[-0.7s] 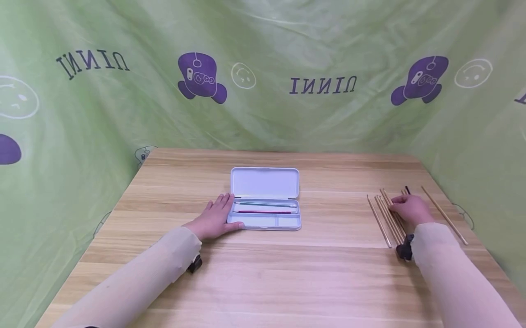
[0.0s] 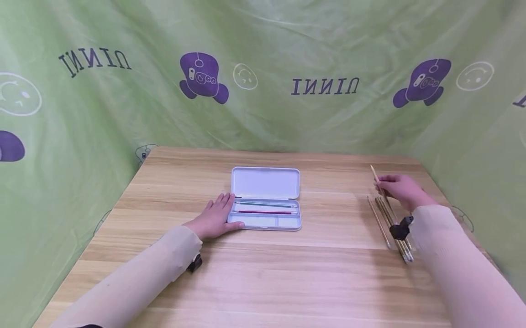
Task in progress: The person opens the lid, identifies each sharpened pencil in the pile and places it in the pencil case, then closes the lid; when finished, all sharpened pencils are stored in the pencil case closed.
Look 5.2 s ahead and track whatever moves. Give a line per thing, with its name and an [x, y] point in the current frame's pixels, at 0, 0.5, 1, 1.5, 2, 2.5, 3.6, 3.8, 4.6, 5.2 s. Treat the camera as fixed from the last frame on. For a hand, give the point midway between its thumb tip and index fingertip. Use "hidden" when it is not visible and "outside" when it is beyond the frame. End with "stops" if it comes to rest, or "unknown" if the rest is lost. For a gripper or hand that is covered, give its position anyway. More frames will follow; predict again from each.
sharpened wooden pencil: [385, 199] [344, 187] [307, 181] [279, 187] [266, 195] [264, 211] stops
right hand: [379, 183] [336, 170] [296, 170] [266, 180] [257, 194] [259, 199] [325, 180] [337, 182] [385, 198] [396, 208]

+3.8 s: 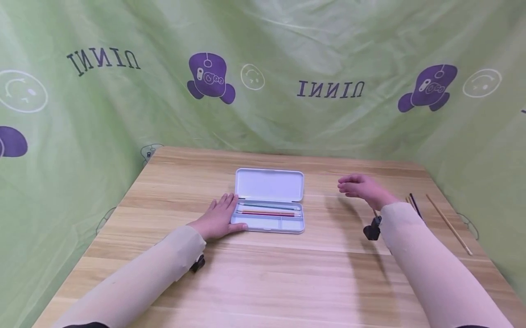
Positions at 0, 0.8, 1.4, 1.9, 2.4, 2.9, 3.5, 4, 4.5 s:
sharpened yellow wooden pencil: [399, 234] [399, 234] [399, 234] [399, 235] [397, 236] [404, 227] [396, 211] [354, 189] [312, 186]
right hand: [341, 184] [389, 202] [400, 211] [393, 216] [390, 218] [393, 212] [386, 202] [347, 180] [301, 179]

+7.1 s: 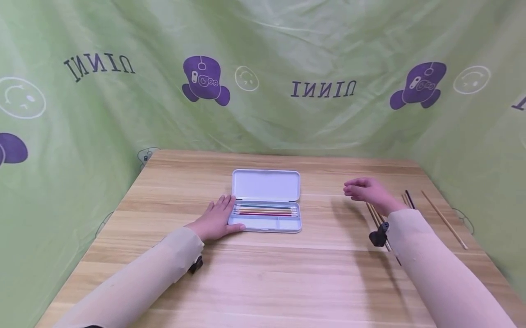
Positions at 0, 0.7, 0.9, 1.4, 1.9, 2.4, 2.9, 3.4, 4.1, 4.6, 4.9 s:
sharpened wooden pencil: [388, 230] [388, 230] [388, 230] [389, 231] [389, 230] [383, 211] [342, 193] [313, 191] [275, 197] [265, 210] [265, 210]
right hand: [347, 187] [381, 200] [384, 206] [383, 217] [384, 217] [375, 196] [336, 177] [304, 175] [260, 191] [255, 202] [270, 198]

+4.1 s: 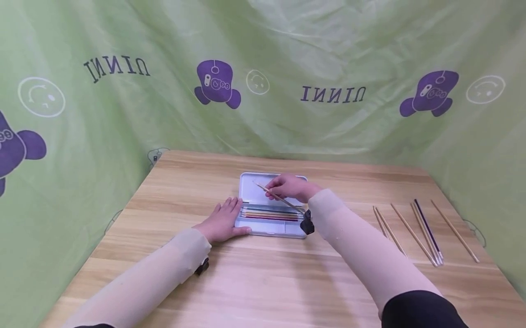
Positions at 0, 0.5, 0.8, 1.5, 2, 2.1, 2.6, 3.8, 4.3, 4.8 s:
sharpened wooden pencil: [282, 200] [272, 213] stops
short sharpened wooden pencil: [385, 232] [385, 232] [385, 232] [385, 232] [385, 232] [385, 232] [385, 232] [375, 233] [347, 205] [302, 194]
right hand: [268, 193] [262, 204] [278, 201] [327, 193] [356, 200] [362, 203] [384, 214] [370, 222] [339, 195] [294, 188]

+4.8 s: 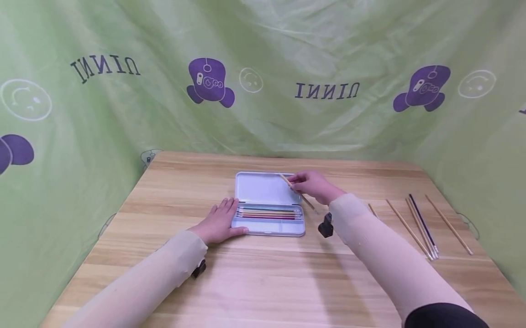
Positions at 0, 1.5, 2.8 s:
light blue pencil case: [269, 204] [269, 204] [281, 217]
short sharpened wooden pencil: [298, 192] [270, 211] hidden
right hand: [290, 186] [297, 212] unknown

